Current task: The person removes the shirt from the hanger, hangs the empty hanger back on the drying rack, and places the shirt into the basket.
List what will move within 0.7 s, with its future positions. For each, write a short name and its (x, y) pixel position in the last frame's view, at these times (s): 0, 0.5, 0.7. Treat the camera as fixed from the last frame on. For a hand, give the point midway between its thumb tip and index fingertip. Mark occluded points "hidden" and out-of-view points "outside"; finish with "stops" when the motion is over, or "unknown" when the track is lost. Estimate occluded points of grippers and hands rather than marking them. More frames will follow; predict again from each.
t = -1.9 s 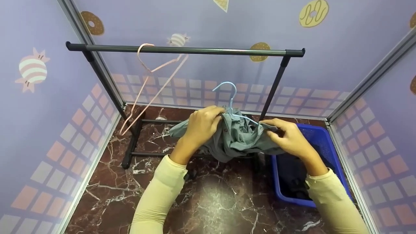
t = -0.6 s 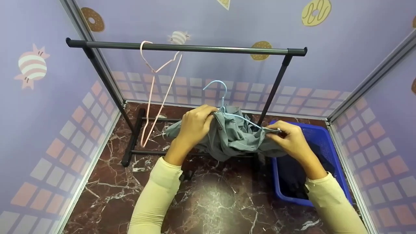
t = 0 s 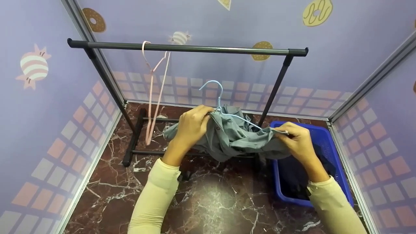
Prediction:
light blue hanger: (219, 122) (214, 121) (210, 119)
left hand: (209, 110) (201, 109) (199, 108)
right hand: (271, 130) (278, 132) (278, 134)

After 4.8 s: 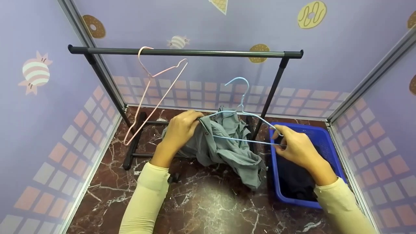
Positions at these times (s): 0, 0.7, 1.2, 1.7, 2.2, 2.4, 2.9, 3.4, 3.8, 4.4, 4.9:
gray-green button shirt: (220, 146) (217, 148) (216, 153) (216, 160) (214, 164) stops
light blue hanger: (241, 123) (251, 122) (259, 119) (258, 116) (260, 115) (260, 115) (260, 113) (259, 109) (256, 103) (251, 92) (234, 87)
left hand: (199, 116) (192, 117) (193, 126) (197, 135) (197, 114) (196, 105) (188, 73) (182, 54) (178, 51) stops
right hand: (272, 136) (284, 135) (292, 133) (289, 132) (289, 133) (289, 133) (290, 131) (288, 129) (286, 122) (281, 112) (268, 104)

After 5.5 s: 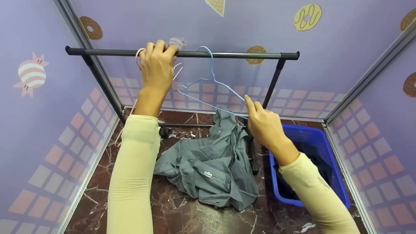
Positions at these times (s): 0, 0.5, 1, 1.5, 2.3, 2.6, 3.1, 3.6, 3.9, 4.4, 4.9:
light blue hanger: (213, 91) (198, 91) (192, 92) (188, 94) stops
left hand: (176, 52) (175, 51) (175, 51) (175, 51) (175, 52) (175, 53) (180, 64) (198, 95) (208, 114) (215, 133) (207, 144)
right hand: (248, 102) (234, 102) (225, 108) (217, 119) (214, 132) (223, 130) (237, 128) (240, 134) (241, 137) (236, 148) (229, 158)

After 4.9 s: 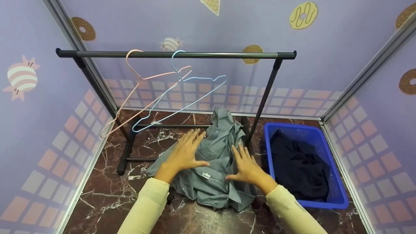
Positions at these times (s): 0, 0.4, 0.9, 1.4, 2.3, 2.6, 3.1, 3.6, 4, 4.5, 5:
left hand: (205, 145) (201, 156) (198, 161) (199, 161) (197, 164) (200, 164) (206, 165) (200, 162) (193, 170) stops
right hand: (227, 159) (223, 166) (224, 170) (225, 167) (229, 167) (229, 158) (219, 144) (213, 146) (214, 155) (216, 160) (215, 160)

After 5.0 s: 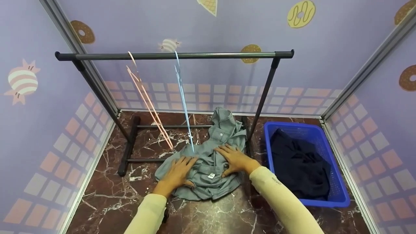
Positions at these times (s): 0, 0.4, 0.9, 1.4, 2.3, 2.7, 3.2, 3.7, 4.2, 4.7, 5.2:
gray-green button shirt: (209, 162) (209, 161) (210, 159) (210, 156) (213, 155) (219, 152) (235, 151) (253, 149) (270, 148) (293, 142) (309, 139)
left hand: (194, 168) (195, 168) (195, 164) (195, 155) (196, 147) (200, 142) (212, 140) (226, 140) (242, 138) (263, 129) (282, 129)
right hand: (216, 160) (218, 158) (218, 156) (221, 151) (225, 148) (233, 139) (246, 132) (263, 127) (281, 124) (311, 115) (329, 112)

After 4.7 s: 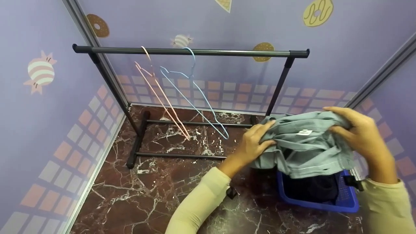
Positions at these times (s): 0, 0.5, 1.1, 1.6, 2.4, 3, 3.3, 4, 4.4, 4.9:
gray-green button shirt: (304, 143) (321, 141) (305, 158) (299, 162) (297, 161) (302, 162) (301, 159) (309, 155) (312, 157) (315, 157)
left hand: (273, 129) (293, 130) (290, 148) (283, 151) (260, 145) (241, 144) (234, 143) (225, 136) stops
right hand: (324, 117) (343, 114) (322, 134) (310, 144) (301, 137) (266, 166) (270, 160) (290, 144) stops

